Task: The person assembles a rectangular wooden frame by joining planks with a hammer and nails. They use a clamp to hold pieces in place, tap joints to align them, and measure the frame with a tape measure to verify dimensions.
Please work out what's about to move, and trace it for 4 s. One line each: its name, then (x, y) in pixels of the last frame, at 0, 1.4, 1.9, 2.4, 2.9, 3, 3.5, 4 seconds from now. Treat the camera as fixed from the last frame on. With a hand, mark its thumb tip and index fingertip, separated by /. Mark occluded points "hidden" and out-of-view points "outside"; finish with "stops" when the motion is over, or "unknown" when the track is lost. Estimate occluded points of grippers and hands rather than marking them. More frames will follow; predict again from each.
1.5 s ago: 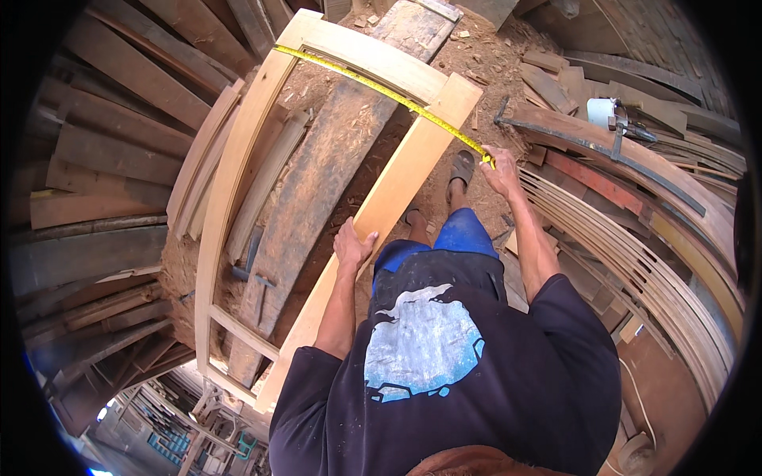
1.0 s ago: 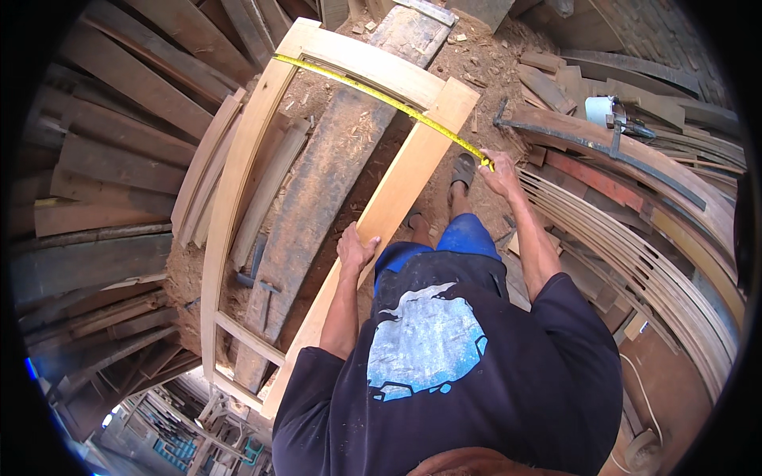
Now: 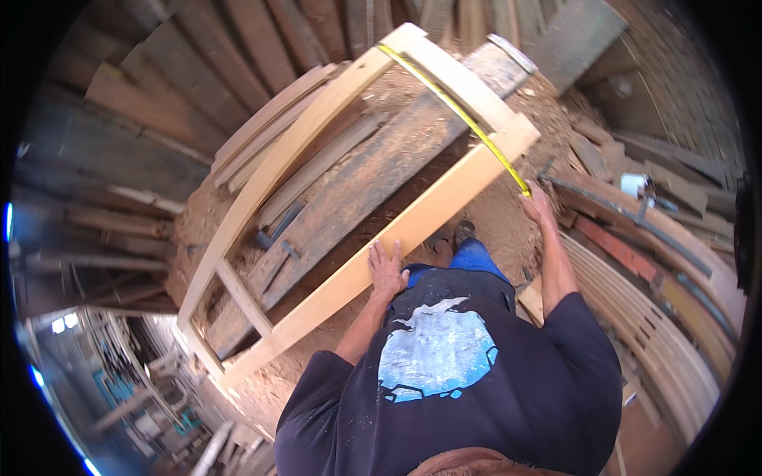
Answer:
yellow tape measure: (526, 193) (335, 317) (326, 332) (330, 336) (321, 350) (326, 351) (310, 354) (248, 384)
left hand: (408, 273)/(397, 241) (283, 324)/(271, 314) (289, 334)/(269, 324) (296, 366)/(292, 358) (296, 382)/(294, 377) (293, 379)/(291, 374) (294, 380)/(294, 375) (275, 401)/(277, 398)
right hand: (521, 194)/(525, 181) (331, 321)/(336, 312) (321, 334)/(326, 324) (324, 339)/(330, 329) (313, 352)/(321, 343) (316, 352)/(324, 342) (303, 351)/(304, 342) (244, 386)/(245, 379)

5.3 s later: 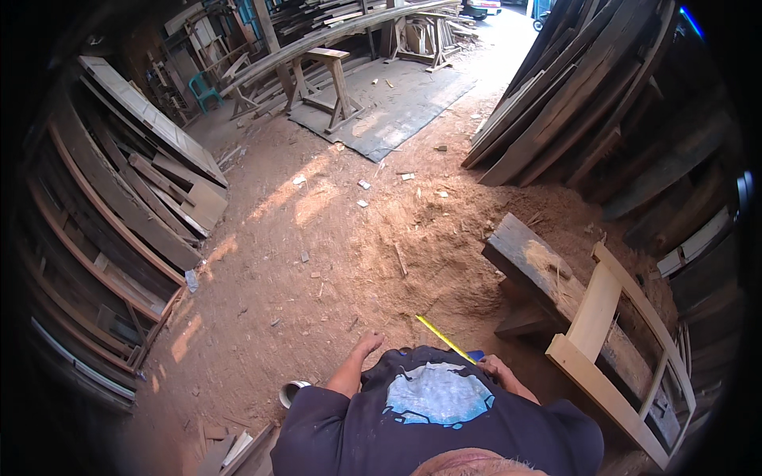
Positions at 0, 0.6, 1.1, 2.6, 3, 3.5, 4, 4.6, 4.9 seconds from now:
yellow tape measure: (481, 367) (459, 373) (466, 377) (464, 381) (464, 382) (465, 381) (471, 371) (493, 373) (530, 429)
left hand: (386, 334)/(381, 337) (384, 353)/(380, 353) (387, 343)/(382, 346) (384, 349)/(380, 351) (383, 349)/(380, 351) (390, 350)/(384, 351) (399, 345)/(393, 348) (497, 331)/(493, 335) (547, 317)/(542, 319)
right hand: (477, 366)/(478, 364) (460, 376)/(461, 378) (463, 380)/(467, 380) (462, 381)/(464, 381) (462, 382)/(464, 383) (464, 383)/(464, 383) (470, 372)/(470, 371) (493, 375)/(495, 366) (529, 428)/(531, 421)

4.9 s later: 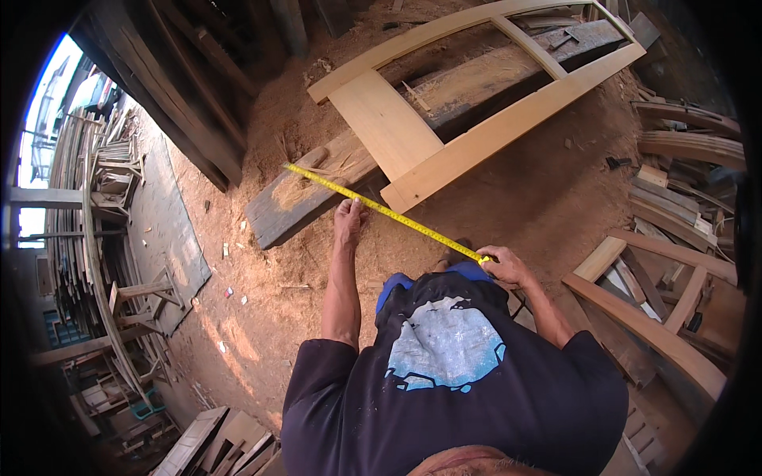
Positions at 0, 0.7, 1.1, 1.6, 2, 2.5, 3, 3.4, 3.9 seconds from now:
yellow tape measure: (486, 261) (488, 171) (493, 196) (493, 197) (494, 197) (494, 196) (497, 193) (570, 144) (597, 114)
left hand: (360, 199)/(363, 202) (403, 180)/(399, 178) (399, 186)/(393, 182) (399, 185)/(390, 181) (401, 185)/(393, 178) (398, 187)/(390, 182) (395, 186)/(389, 182) (392, 190)/(382, 189) (485, 173)/(449, 163)
right hand: (482, 263)/(479, 252) (482, 170)/(485, 165) (488, 197)/(492, 189) (488, 198)/(492, 190) (489, 198)/(493, 189) (489, 198)/(495, 187) (493, 191)/(495, 186) (566, 141)/(567, 139) (594, 113)/(593, 110)

